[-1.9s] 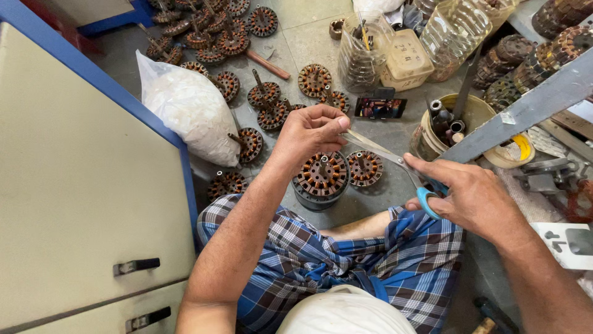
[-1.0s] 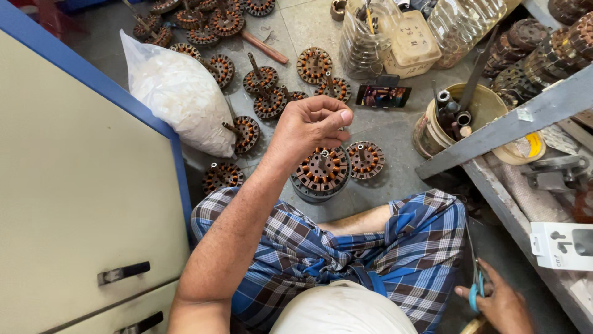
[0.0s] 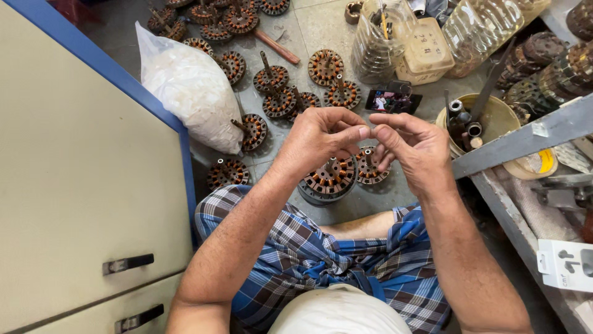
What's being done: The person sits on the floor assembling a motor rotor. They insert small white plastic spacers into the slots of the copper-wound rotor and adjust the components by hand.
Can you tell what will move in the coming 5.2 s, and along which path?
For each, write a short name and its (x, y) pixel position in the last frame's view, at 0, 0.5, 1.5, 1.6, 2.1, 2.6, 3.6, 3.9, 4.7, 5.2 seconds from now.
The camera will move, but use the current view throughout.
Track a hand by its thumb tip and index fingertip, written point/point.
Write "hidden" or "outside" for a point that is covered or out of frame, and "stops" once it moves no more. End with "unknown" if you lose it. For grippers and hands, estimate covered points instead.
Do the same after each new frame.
copper-wound motor rotor with shaft: (329, 173) (329, 173) (329, 173) (328, 164) (327, 167) (330, 164) (332, 151) stops
left hand: (366, 129)/(363, 128) (352, 113)/(354, 111) (323, 144)/(330, 130) (329, 152)/(336, 143) (332, 141)/(334, 141) (332, 126)/(326, 135) (337, 152)/(330, 118) (334, 154)/(328, 116) (335, 152)/(331, 124) (340, 189)/(332, 183)
right hand: (379, 129)/(372, 117) (397, 135)/(398, 137) (346, 139)/(344, 138) (346, 137)/(345, 136) (359, 125)/(358, 121) (351, 144)/(347, 138) (350, 139)/(348, 133) (350, 145)/(352, 140) (347, 185)/(348, 179) (356, 239)/(357, 232)

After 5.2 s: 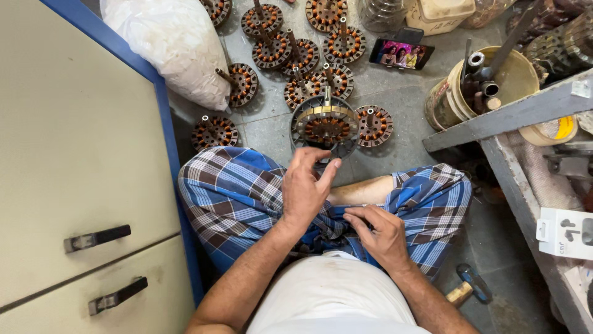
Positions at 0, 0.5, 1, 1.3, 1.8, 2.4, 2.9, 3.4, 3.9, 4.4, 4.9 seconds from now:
left hand: (335, 165)/(327, 157) (347, 191)/(347, 190) (326, 169)/(324, 165) (330, 142)/(329, 139) (327, 139)/(332, 130) (330, 136)/(337, 126) (331, 139)/(337, 128) (334, 134)/(334, 118) (325, 133)/(334, 121) (331, 135)/(338, 126) (331, 136)/(337, 126)
right hand: (348, 218)/(349, 211) (387, 184)/(389, 178) (361, 177)/(357, 165) (372, 171)/(370, 157) (373, 172)/(372, 158) (373, 170)/(373, 156) (343, 138)/(345, 130) (348, 134)/(346, 131) (347, 134)/(347, 131) (347, 133)/(347, 132) (345, 136)/(344, 136)

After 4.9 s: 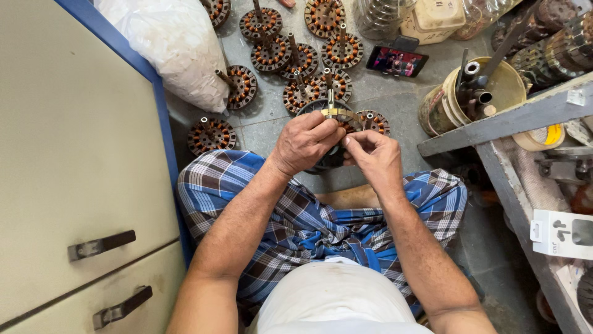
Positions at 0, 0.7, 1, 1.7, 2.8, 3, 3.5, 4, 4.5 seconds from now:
right hand: (347, 139)/(345, 139) (345, 150)/(355, 141) (348, 139)/(345, 144) (347, 139)/(351, 137) (345, 143)/(357, 145) (346, 140)/(351, 136) (345, 144)/(353, 137) (351, 140)/(355, 145) (352, 135)/(344, 146)

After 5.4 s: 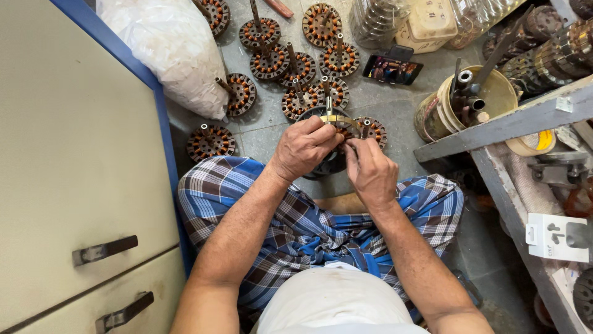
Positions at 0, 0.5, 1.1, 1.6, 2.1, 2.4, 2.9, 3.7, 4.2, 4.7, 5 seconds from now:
right hand: (346, 148)/(352, 145) (351, 143)/(353, 143) (357, 142)/(354, 152) (352, 139)/(346, 154) (347, 142)/(349, 140) (352, 142)/(349, 153) (344, 150)/(349, 142) (345, 150)/(353, 143) (356, 138)/(349, 163) (345, 143)/(347, 145) (352, 141)/(344, 156)

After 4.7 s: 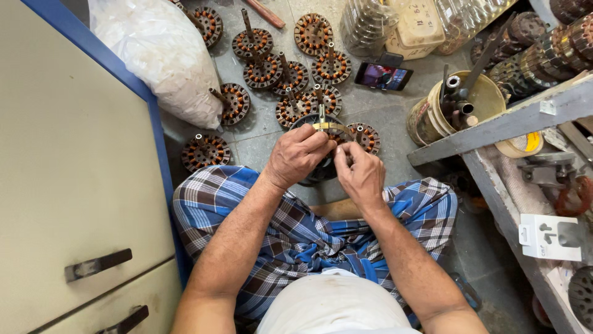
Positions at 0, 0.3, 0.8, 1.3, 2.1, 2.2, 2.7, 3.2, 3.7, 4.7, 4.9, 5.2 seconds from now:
left hand: (330, 147)/(330, 144) (331, 147)/(330, 144) (329, 148)/(329, 144) (331, 145)/(326, 144) (327, 146)/(331, 141) (327, 146)/(331, 140) (327, 149)/(332, 142) (324, 147)/(330, 141) (322, 149)/(328, 140) (324, 144)/(324, 139) (327, 143)/(327, 138) (324, 122)/(331, 108)
right hand: (339, 149)/(342, 151) (346, 146)/(339, 161) (338, 149)/(336, 151) (342, 149)/(346, 155) (345, 145)/(339, 162) (343, 145)/(334, 158) (348, 143)/(341, 154) (337, 152)/(344, 143) (350, 145)/(353, 142) (329, 117)/(332, 112) (328, 114)/(331, 110) (330, 110)/(330, 105)

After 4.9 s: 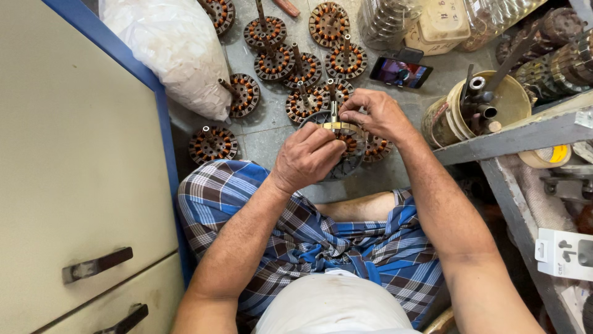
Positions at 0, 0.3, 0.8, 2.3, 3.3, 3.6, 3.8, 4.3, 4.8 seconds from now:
copper-wound motor rotor with shaft: (337, 136) (338, 142) (338, 142) (336, 140) (342, 148) (342, 148) (342, 148) (339, 140) (340, 137)
left hand: (340, 149)/(341, 144) (340, 129)/(347, 114) (347, 141)/(345, 131) (332, 129)/(333, 122) (349, 197)/(350, 191) (351, 214)/(351, 210) (337, 208)/(333, 207) (332, 154)/(333, 149) (334, 149)/(343, 142)
right hand: (342, 117)/(345, 113) (344, 112)/(344, 107) (370, 127)/(353, 123) (364, 177)/(363, 169) (407, 219)/(407, 213) (381, 202)/(375, 185) (352, 192)/(345, 180) (376, 171)/(372, 162) (387, 172)/(387, 160)

